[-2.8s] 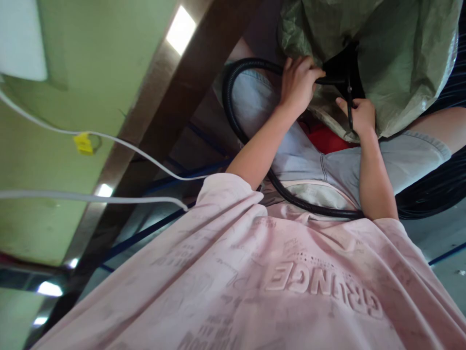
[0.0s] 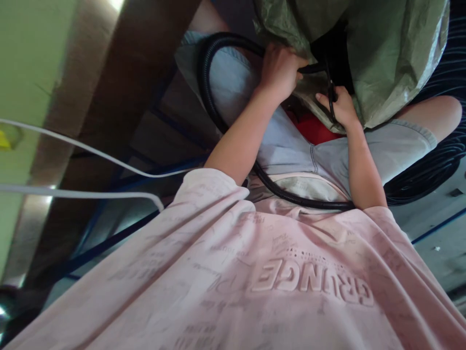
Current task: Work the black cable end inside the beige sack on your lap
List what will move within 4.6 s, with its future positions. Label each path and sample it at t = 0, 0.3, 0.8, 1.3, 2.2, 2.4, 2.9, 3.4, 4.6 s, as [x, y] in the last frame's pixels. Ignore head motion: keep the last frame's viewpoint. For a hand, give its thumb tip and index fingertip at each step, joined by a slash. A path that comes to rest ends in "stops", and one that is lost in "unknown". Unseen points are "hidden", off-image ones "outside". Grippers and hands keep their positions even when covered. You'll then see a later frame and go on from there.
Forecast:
thick black cable: [203, 73] [204, 74] [204, 72] [208, 81] [208, 82] [207, 81] [211, 86] [215, 86] [217, 89]
left hand: [308, 71]/[312, 69] [307, 76]/[312, 75] [307, 71]/[315, 63] [317, 80]/[332, 63] [317, 71]/[328, 56] [316, 74]/[329, 50] [319, 88]/[335, 70] [318, 80]/[330, 76] [318, 76]/[323, 69]

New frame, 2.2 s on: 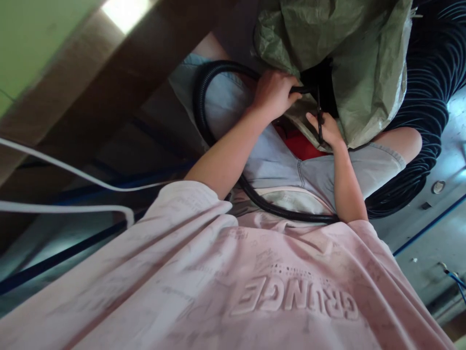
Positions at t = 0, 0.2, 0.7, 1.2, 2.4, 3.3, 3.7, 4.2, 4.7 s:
thick black cable: [199, 97] [198, 96] [202, 101] [206, 101] [207, 103] [214, 115] [216, 120] stops
left hand: [305, 97]/[315, 86] [305, 99]/[316, 82] [307, 111]/[321, 97] [306, 105]/[316, 102] [307, 101]/[310, 95] [305, 118]/[321, 110] [307, 106]/[318, 101] [304, 105]/[314, 102] [304, 105]/[309, 98]

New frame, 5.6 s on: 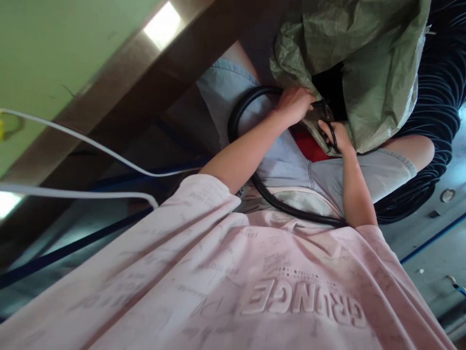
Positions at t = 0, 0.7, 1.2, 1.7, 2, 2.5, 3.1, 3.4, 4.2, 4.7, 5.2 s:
thick black cable: [233, 123] [232, 124] [233, 124] [229, 123] [230, 126] [233, 128] [233, 130] [235, 127] [238, 116] [243, 118] [242, 118]
left hand: [315, 107]/[319, 109] [317, 110]/[321, 112] [314, 110]/[320, 113] [313, 105]/[317, 101] [316, 108]/[318, 98] [319, 107]/[318, 100] [318, 109]/[325, 86] [312, 101]/[318, 98] [318, 108]/[322, 108] [316, 107]/[322, 109] [323, 108]/[329, 100]
right hand: [318, 120]/[321, 133] [317, 120]/[322, 133] [317, 120]/[322, 130] [317, 120]/[323, 132] [317, 121]/[323, 132] [316, 121]/[318, 122] [317, 119]/[322, 127] [318, 117]/[322, 130] [318, 117]/[320, 131] [323, 116]/[325, 131] [324, 113]/[324, 126]

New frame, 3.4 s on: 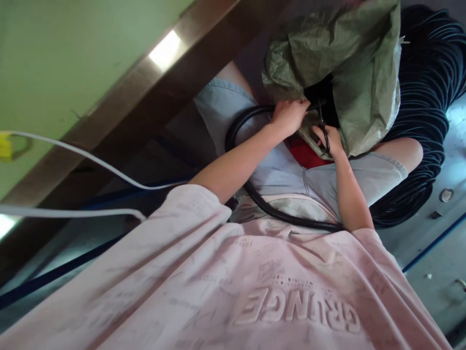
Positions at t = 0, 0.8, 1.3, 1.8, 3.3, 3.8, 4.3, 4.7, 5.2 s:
thick black cable: [230, 138] [233, 128] [238, 129] stops
left hand: [303, 110]/[309, 107] [310, 115]/[314, 116] [308, 115]/[314, 117] [315, 115]/[320, 108] [314, 108]/[313, 117] [307, 112]/[311, 114] unknown

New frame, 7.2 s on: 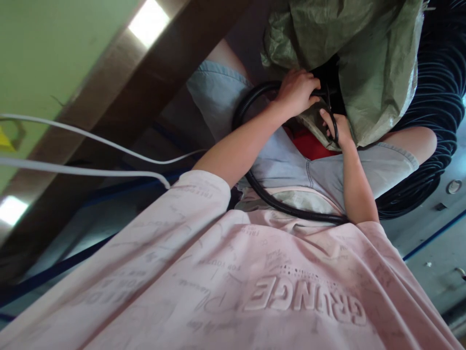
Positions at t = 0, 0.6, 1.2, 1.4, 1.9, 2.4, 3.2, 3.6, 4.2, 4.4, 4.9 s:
left hand: [322, 100]/[331, 87] [320, 98]/[323, 96] [320, 102]/[322, 104] [322, 105]/[325, 104] [319, 96]/[320, 82] [316, 93]/[318, 91] [314, 83]/[322, 82] [315, 87]/[323, 78] [317, 85]/[323, 74] [317, 86]/[321, 75] [320, 94]/[326, 77]
right hand: [320, 107]/[324, 126] [321, 109]/[322, 125] [321, 113]/[327, 129] [324, 112]/[328, 126] [318, 115]/[324, 122] [318, 115]/[325, 126] [322, 109]/[326, 122] [330, 100]/[327, 119] [327, 104]/[324, 124] [326, 104]/[323, 125] [321, 108]/[325, 126]

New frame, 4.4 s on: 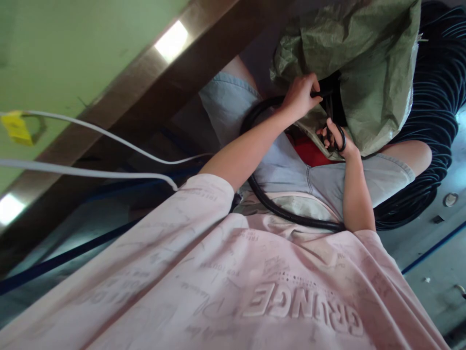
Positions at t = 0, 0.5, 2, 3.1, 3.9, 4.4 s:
left hand: [320, 99]/[324, 89] [322, 106]/[329, 91] [317, 105]/[325, 102] [324, 108]/[331, 98] [319, 100]/[324, 97] [315, 99]/[317, 93]
right hand: [327, 116]/[324, 135] [322, 119]/[326, 135] [321, 122]/[325, 139] [324, 117]/[323, 138] [326, 114]/[321, 132] [321, 118]/[321, 137]

